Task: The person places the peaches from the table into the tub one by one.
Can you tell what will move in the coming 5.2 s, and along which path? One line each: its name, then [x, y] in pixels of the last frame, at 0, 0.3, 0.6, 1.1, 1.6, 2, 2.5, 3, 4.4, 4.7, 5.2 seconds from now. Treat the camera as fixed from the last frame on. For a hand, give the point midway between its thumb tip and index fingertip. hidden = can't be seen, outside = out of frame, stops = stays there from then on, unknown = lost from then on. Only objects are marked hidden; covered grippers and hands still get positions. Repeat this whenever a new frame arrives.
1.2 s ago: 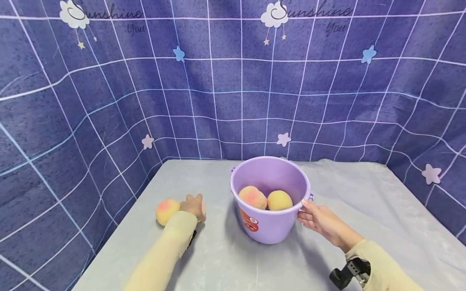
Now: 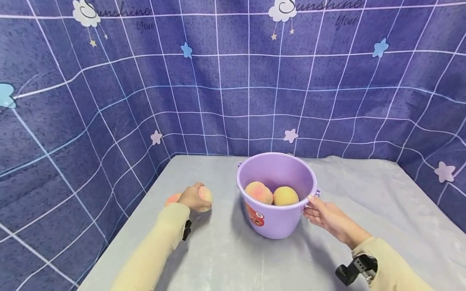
pale cream and pink peach: [203, 198] [202, 194] [205, 188] [212, 184] [209, 173] [216, 169] [225, 165] [234, 164] [262, 166] [262, 168] [268, 166]
left hand: [202, 197] [200, 192] [204, 186] [211, 181] [208, 170] [213, 165] [223, 162] [232, 160] [260, 164] [262, 165] [268, 165]

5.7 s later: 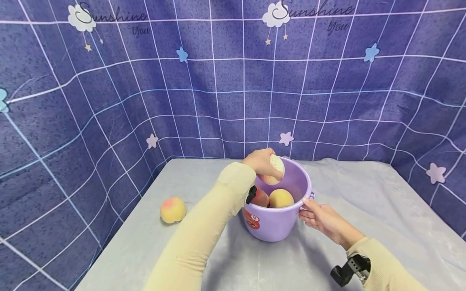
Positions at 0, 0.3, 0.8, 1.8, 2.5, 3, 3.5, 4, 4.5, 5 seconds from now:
pale cream and pink peach: [273, 170] [273, 170] [273, 169] [281, 201] stops
left hand: [272, 168] [273, 168] [273, 167] [263, 165] [237, 169] [219, 172] [197, 172] [180, 184] [178, 191] [176, 196]

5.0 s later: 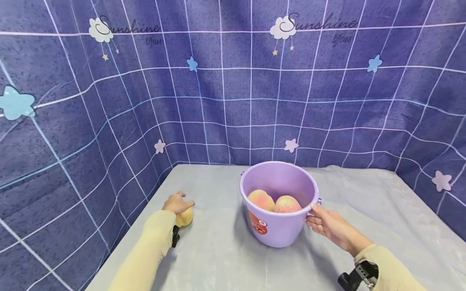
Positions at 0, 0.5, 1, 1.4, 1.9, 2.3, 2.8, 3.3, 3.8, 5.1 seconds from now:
yellow peach with pink blush: [183, 215] [186, 212] [187, 209] [186, 211] [187, 208] [188, 203] [188, 188] [195, 188] [205, 179] [233, 167]
left hand: [184, 200] [184, 207] [184, 210] [183, 212] [183, 206] [184, 200] [184, 186] [191, 184] [202, 176] [226, 162]

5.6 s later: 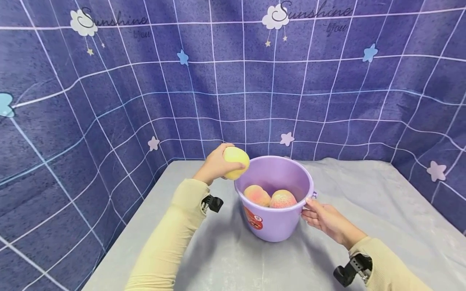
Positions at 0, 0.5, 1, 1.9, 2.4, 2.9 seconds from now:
yellow peach with pink blush: [235, 162] [256, 158] [269, 153] [266, 157] stops
left hand: [234, 156] [256, 151] [268, 146] [266, 152] stops

